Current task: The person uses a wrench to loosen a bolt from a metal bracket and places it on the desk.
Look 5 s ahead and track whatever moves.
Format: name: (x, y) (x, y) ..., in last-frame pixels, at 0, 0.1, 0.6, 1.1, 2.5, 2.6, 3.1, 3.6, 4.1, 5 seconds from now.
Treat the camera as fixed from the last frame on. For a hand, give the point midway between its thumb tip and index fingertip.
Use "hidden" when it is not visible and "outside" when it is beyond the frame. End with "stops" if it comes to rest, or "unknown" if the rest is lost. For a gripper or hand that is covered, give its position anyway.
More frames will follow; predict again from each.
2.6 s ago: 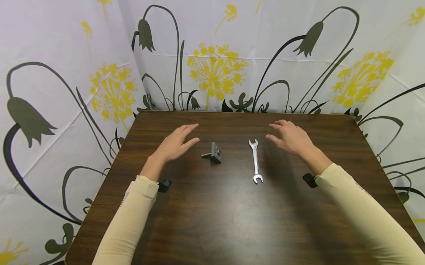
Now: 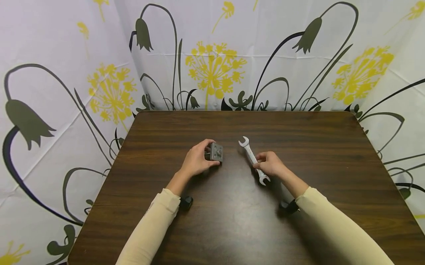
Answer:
silver double open-ended wrench: (254, 160) (251, 160) (229, 164) (217, 166) (238, 157) (239, 155) (246, 140) (243, 127) (254, 132) (220, 159)
square metal bracket with bolt: (216, 152) (216, 150) (219, 138) (221, 136) (220, 136) (220, 136) (221, 137) (223, 138) (222, 137) (221, 135)
left hand: (210, 153) (210, 151) (211, 140) (212, 137) (212, 137) (211, 137) (212, 139) (214, 140) (213, 138) (211, 136)
right hand: (244, 163) (241, 163) (218, 164) (206, 165) (226, 161) (227, 158) (233, 141) (232, 128) (239, 134) (211, 154)

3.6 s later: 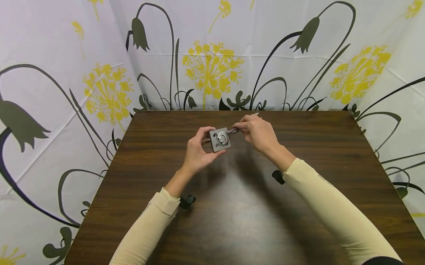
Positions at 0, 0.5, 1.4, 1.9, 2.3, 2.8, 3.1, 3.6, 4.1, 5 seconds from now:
silver double open-ended wrench: (240, 127) (251, 133) (217, 161) (202, 162) (203, 158) (201, 156) (208, 160) (222, 164) (225, 161) (242, 136)
left hand: (211, 140) (210, 139) (209, 136) (210, 137) (211, 136) (211, 137) (209, 135) (206, 135) (205, 134) (208, 138)
right hand: (229, 128) (237, 134) (208, 155) (194, 159) (196, 153) (196, 152) (200, 155) (213, 160) (214, 166) (233, 136)

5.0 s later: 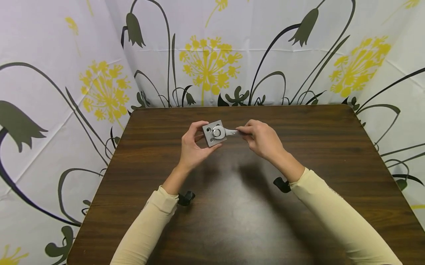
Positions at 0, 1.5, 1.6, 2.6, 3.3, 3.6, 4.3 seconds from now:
silver double open-ended wrench: (240, 132) (242, 136) (238, 139) (199, 158) (203, 159) (215, 160) (235, 148)
right hand: (231, 133) (229, 135) (226, 137) (190, 157) (193, 157) (204, 160) (225, 150)

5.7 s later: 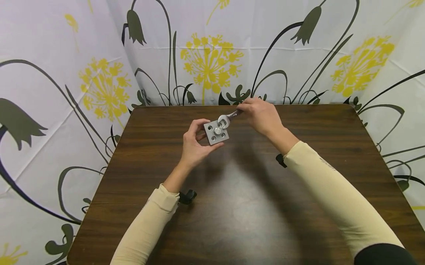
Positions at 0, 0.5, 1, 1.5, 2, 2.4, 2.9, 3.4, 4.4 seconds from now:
silver double open-ended wrench: (240, 110) (241, 139) (208, 158) (199, 157) (208, 160) (224, 157) (237, 148) (243, 126) (241, 143)
right hand: (233, 112) (228, 140) (198, 156) (190, 156) (198, 159) (212, 162) (227, 150) (236, 125) (227, 146)

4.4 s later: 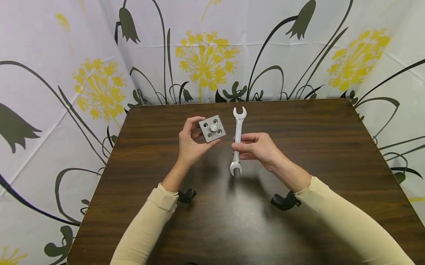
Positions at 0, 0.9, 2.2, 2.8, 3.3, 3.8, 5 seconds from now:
silver double open-ended wrench: (238, 141) (194, 150) (232, 148) (245, 127) (242, 113) (239, 137) (195, 151)
right hand: (224, 143) (182, 152) (223, 151) (235, 128) (234, 115) (226, 137) (187, 149)

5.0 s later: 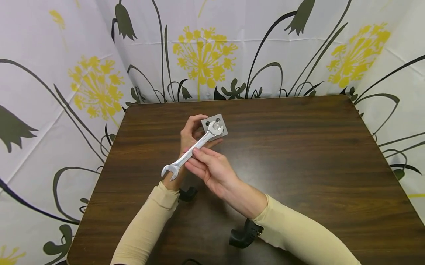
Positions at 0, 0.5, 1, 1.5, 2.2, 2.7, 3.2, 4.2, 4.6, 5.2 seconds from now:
silver double open-ended wrench: (193, 149) (195, 157) (207, 161) (227, 154) (242, 128) (234, 108) (235, 105) (262, 162) stops
right hand: (185, 148) (185, 156) (196, 159) (214, 151) (229, 129) (223, 109) (226, 105) (250, 161) (251, 161) (253, 160)

